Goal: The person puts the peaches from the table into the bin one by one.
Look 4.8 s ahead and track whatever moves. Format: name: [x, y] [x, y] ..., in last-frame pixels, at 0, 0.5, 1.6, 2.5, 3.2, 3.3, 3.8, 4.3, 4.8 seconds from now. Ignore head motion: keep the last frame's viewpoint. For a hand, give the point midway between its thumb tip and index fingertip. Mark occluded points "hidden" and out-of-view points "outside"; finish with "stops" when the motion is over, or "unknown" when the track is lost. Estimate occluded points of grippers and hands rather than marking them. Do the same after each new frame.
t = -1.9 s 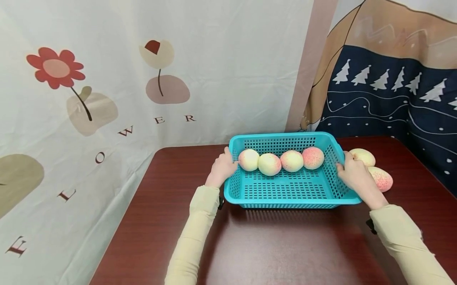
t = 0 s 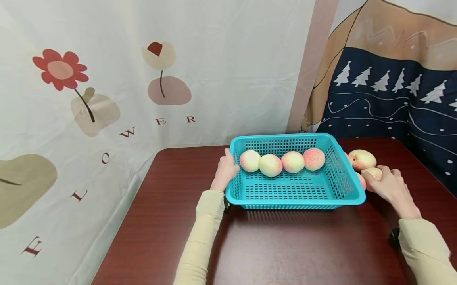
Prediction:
yellow-pink speckled peach: [376, 179] [374, 179] [350, 143] [279, 157] [251, 188] [250, 188] [251, 190] stops
right hand: [369, 170] [368, 171] [342, 135] [264, 154] [236, 189] [233, 189] [233, 187] [232, 188] [235, 184]

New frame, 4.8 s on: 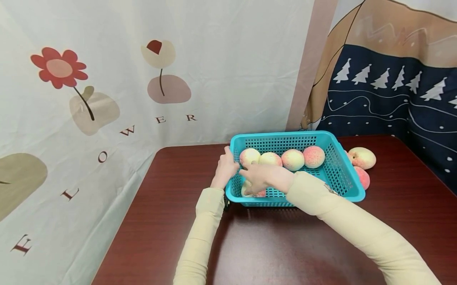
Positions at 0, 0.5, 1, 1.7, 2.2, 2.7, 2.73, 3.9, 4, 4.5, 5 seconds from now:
red-blushed peach: [361, 177] [361, 177] [361, 177] [361, 177] [359, 175] [359, 174] [359, 174] [345, 153] [336, 156] [295, 170] [279, 184]
right hand: [235, 183] [267, 164] [332, 146] [348, 165] [342, 168] [345, 166] [345, 166] [337, 146] [328, 148] [286, 165] [268, 176]

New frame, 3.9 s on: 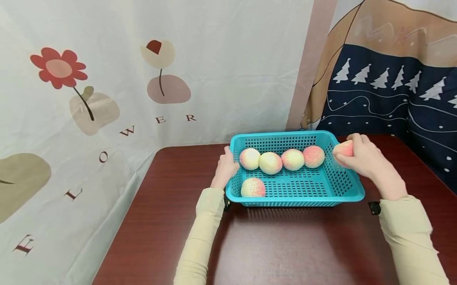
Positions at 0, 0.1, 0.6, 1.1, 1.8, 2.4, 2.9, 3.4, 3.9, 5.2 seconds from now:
red-blushed peach: [345, 153] [336, 155] [295, 170] [279, 184] [275, 187] stops
right hand: [337, 146] [327, 148] [285, 164] [268, 176] [263, 188] [260, 183] [263, 181] [283, 169] [325, 145] [351, 146]

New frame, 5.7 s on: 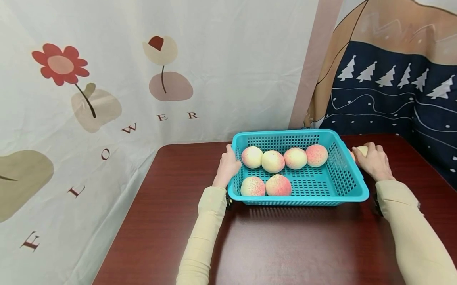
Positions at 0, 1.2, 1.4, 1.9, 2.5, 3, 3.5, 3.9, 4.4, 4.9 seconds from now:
pale yellow peach: [363, 155] [336, 142] [323, 152] [305, 174] [301, 181] [303, 186] stops
right hand: [357, 147] [327, 132] [312, 144] [292, 170] [285, 173] [285, 182] [282, 185] [302, 156] [350, 130] [344, 144]

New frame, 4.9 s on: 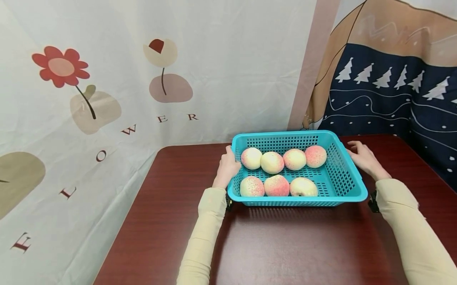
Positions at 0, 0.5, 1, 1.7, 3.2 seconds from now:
pink peach: hidden hidden hidden [357, 135] [326, 182]
right hand: [343, 144] [334, 148] unknown

